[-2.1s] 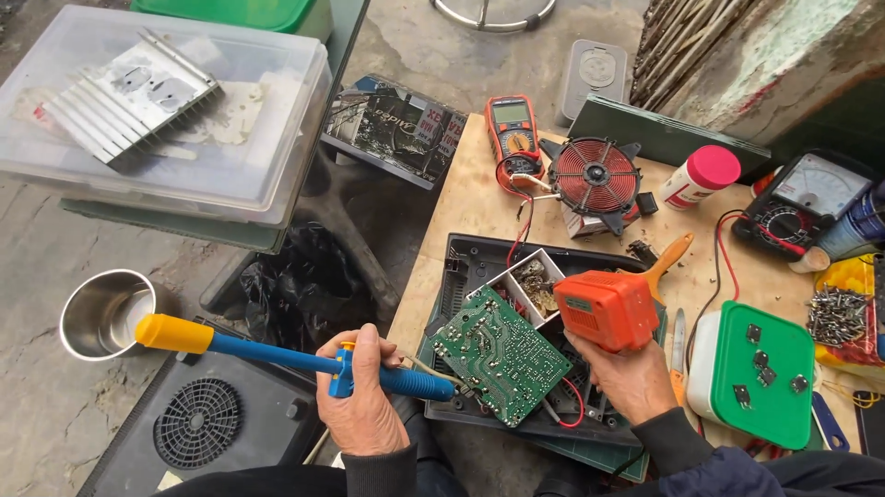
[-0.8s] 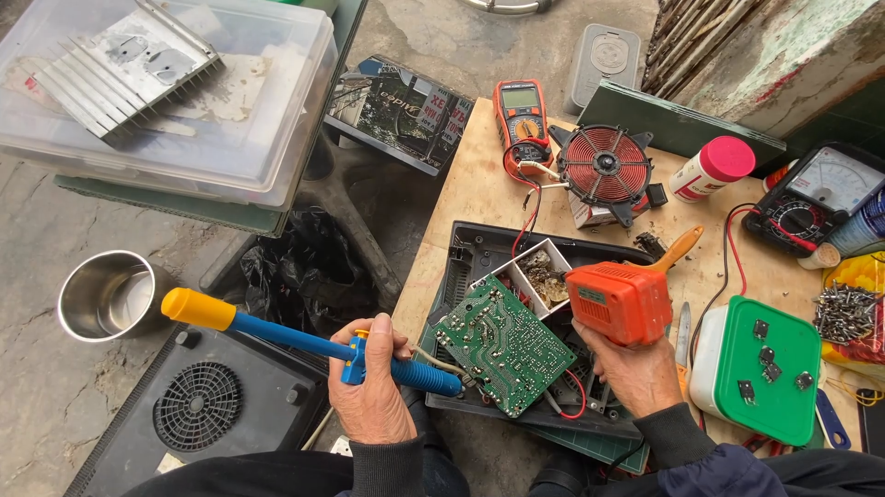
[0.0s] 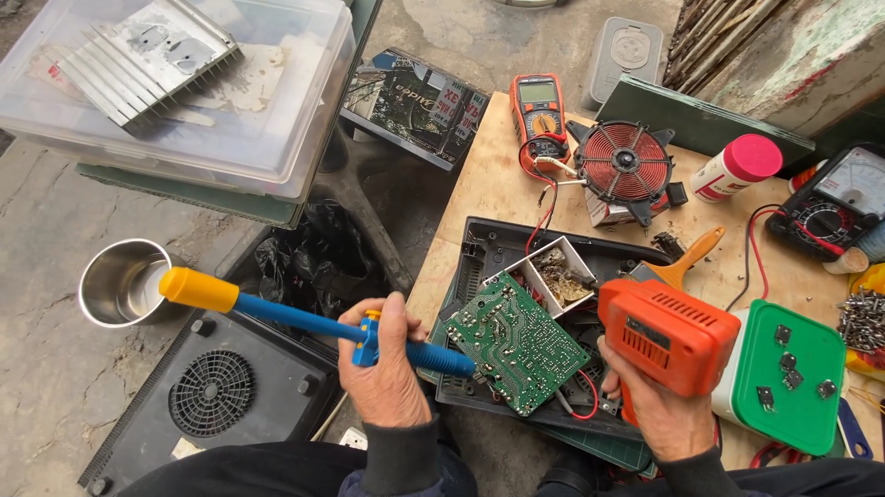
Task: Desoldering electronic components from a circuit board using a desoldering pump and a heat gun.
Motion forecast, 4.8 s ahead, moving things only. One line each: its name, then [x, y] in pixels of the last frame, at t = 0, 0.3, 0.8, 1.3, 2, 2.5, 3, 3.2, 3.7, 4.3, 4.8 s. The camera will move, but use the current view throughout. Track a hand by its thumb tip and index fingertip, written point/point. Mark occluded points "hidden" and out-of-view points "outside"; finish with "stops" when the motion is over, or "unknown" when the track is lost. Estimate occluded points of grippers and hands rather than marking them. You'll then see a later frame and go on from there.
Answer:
blue and yellow desoldering pump: [332, 327] [360, 281] [382, 250] [436, 234] [594, 415] [544, 396] [526, 381] [520, 381] [528, 399] [532, 398] [529, 373]
orange soldering gun: [664, 340] [632, 354] [615, 358] [624, 350] [791, 310] [723, 320] [729, 317] [710, 316] [680, 313] [651, 310] [804, 313]
left hand: [398, 297]/[390, 305] [426, 253]/[415, 259] [440, 227]/[432, 234] [489, 260]/[472, 242] [608, 429]/[570, 389] [570, 376]/[560, 358] [507, 363]/[533, 353] [517, 367]/[506, 365] [534, 385]/[550, 371] [561, 393]/[574, 365] [521, 388]/[501, 349]
right hand: [603, 354]/[605, 369] [578, 365]/[592, 334] [565, 379]/[573, 367] [572, 363]/[591, 329] [714, 323]/[689, 333] [650, 333]/[642, 312] [652, 323]/[650, 309] [641, 327]/[636, 312] [619, 326]/[613, 309] [599, 335]/[600, 303] [723, 305]/[723, 296]

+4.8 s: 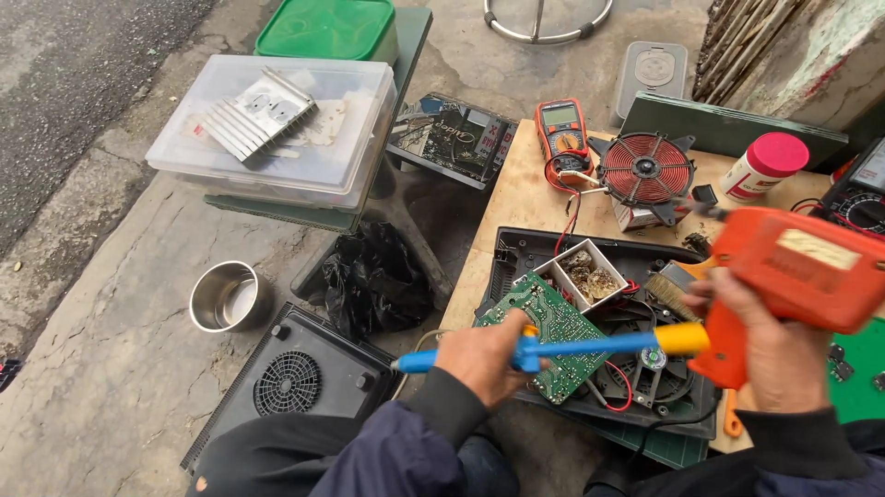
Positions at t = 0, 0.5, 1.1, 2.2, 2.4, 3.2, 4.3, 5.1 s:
blue and yellow desoldering pump: [546, 351] [384, 279] [386, 292] [392, 278] stops
orange soldering gun: [788, 276] [704, 325] [660, 326] [631, 333] [631, 335] [632, 330] stops
left hand: [539, 364]/[520, 330] [377, 257]/[406, 249] [409, 260]/[411, 263] [401, 249]/[403, 255] [391, 253]/[409, 254] [397, 249]/[414, 254] stops
right hand: [712, 275]/[715, 269] [647, 335]/[647, 337] [609, 339]/[611, 344] [585, 352]/[600, 329] [587, 354]/[596, 338] [586, 349]/[594, 370] [584, 347]/[589, 363] [583, 347]/[587, 353]

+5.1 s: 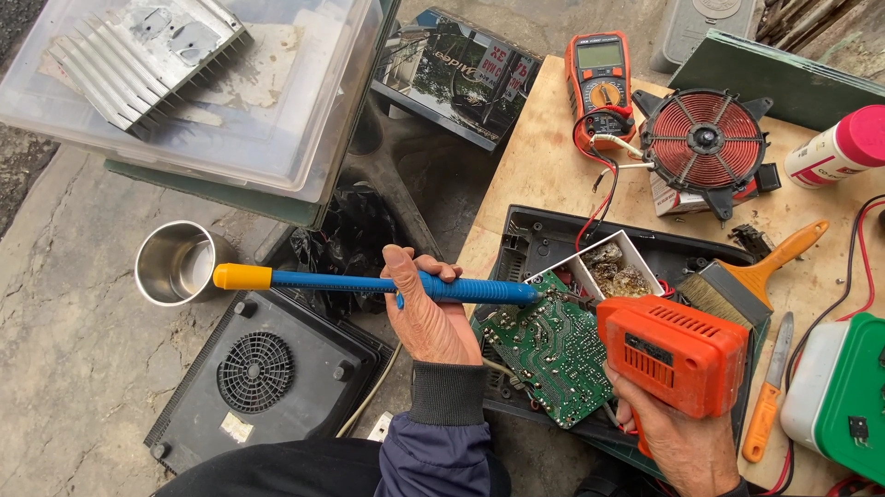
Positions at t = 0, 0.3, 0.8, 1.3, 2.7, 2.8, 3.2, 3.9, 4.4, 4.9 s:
blue and yellow desoldering pump: [379, 284] [379, 284] [378, 283] [377, 283] [404, 244] [404, 243] [423, 238] [437, 221] [446, 206] [458, 196]
left hand: [390, 257]/[409, 253] [389, 256]/[408, 253] [388, 254]/[408, 252] [389, 254]/[408, 250] [439, 216]/[446, 216] [440, 216]/[446, 217] [477, 220]/[476, 215] [498, 209]/[494, 203] [503, 201]/[501, 195] [515, 198]/[518, 193]

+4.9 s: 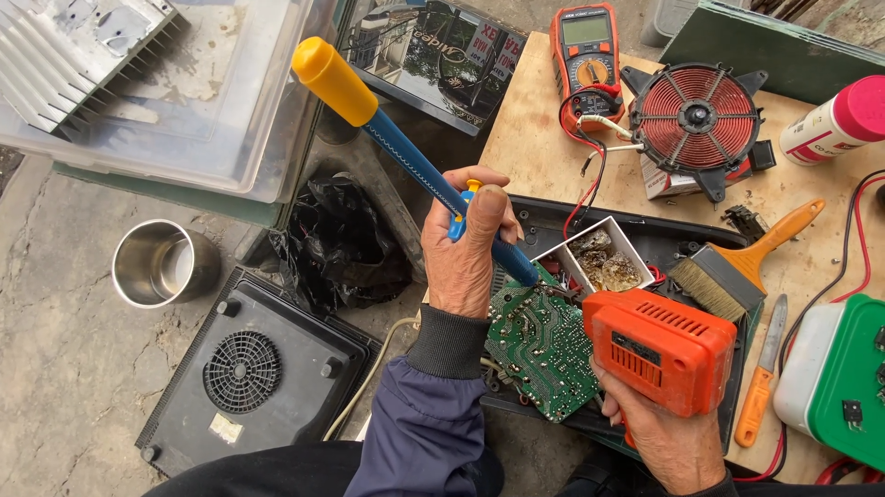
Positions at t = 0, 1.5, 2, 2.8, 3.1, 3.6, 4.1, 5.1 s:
blue and yellow desoldering pump: [436, 186] [449, 294] [481, 304] [492, 307] [494, 306] [497, 306] [484, 307] [691, 287]
orange soldering gun: [658, 352] [699, 382] [695, 381] [699, 377] [700, 376] [716, 376] [805, 399] outside
green circuit board: [543, 342] [543, 342] [550, 347] [553, 343] [552, 343] [557, 342] [560, 345] [574, 349]
left hand: [495, 188]/[500, 181] [498, 285]/[480, 283] [521, 313]/[485, 294] [525, 314]/[493, 294] [526, 313]/[495, 293] [529, 314]/[497, 293] [520, 317]/[480, 294] [724, 309]/[674, 258]
right hand: [598, 370]/[604, 376] [625, 390]/[631, 412] [617, 382]/[620, 396] [626, 374]/[620, 394] [626, 376]/[623, 404] [635, 375]/[632, 374] [715, 379]/[712, 371] outside/[875, 438]

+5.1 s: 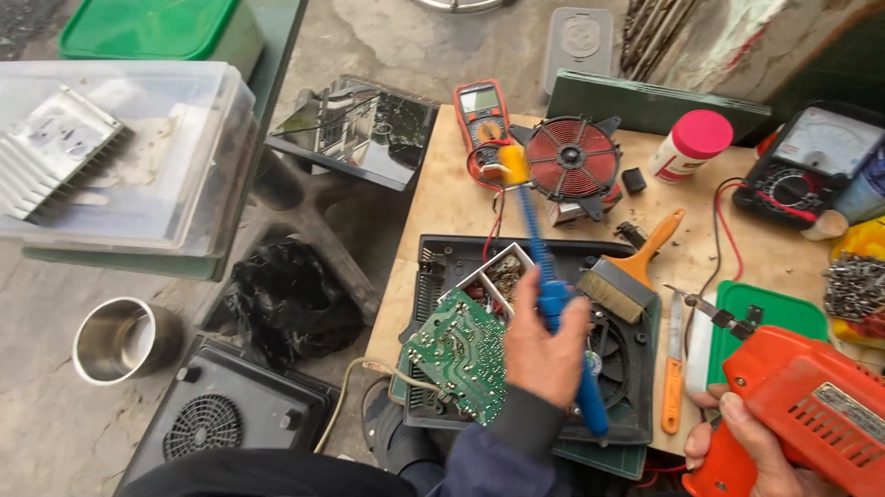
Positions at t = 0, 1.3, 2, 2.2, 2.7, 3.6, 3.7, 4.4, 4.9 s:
blue and yellow desoldering pump: [552, 290] [415, 344] stops
orange soldering gun: [802, 414] [567, 372] [563, 370] [561, 369] [560, 369] [557, 354] [556, 348] [548, 379] [582, 355]
left hand: [573, 302]/[540, 269] [439, 345]/[414, 330] stops
right hand: [726, 398]/[708, 391] [514, 378]/[518, 388] [510, 377]/[515, 385] [510, 376]/[515, 379] [508, 375]/[513, 386] [511, 369]/[518, 387] [510, 365]/[518, 388] [500, 383]/[499, 386] [528, 373]/[532, 379]

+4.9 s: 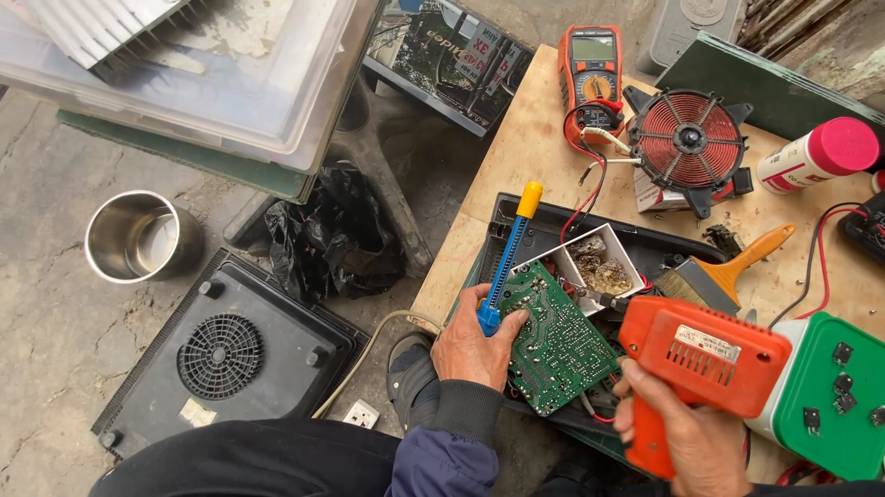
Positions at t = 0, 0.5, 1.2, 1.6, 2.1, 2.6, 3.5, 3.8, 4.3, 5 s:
blue and yellow desoldering pump: [491, 305] [493, 302] [490, 304] [491, 304] [491, 305] [490, 306] [490, 306] [485, 306] [545, 351] [573, 423]
orange soldering gun: [697, 362] [683, 369] [674, 368] [668, 370] [663, 369] [660, 372] [662, 371] [659, 371] [832, 298] [735, 327]
left hand: [523, 312]/[490, 292] [524, 307]/[492, 287] [524, 309]/[492, 288] [524, 309]/[491, 289] [524, 309]/[492, 288] [524, 308]/[491, 288] [522, 312]/[490, 288] [518, 315]/[484, 286] [544, 378]/[531, 323] [605, 420]/[616, 396]
right hand: [627, 367]/[622, 372] [658, 373]/[644, 323] [659, 356]/[649, 327] [660, 353]/[646, 328] [659, 356]/[640, 326] [657, 358]/[638, 324] [654, 360]/[632, 327] [656, 359]/[633, 324] [761, 300]/[766, 285] [644, 342]/[669, 298]

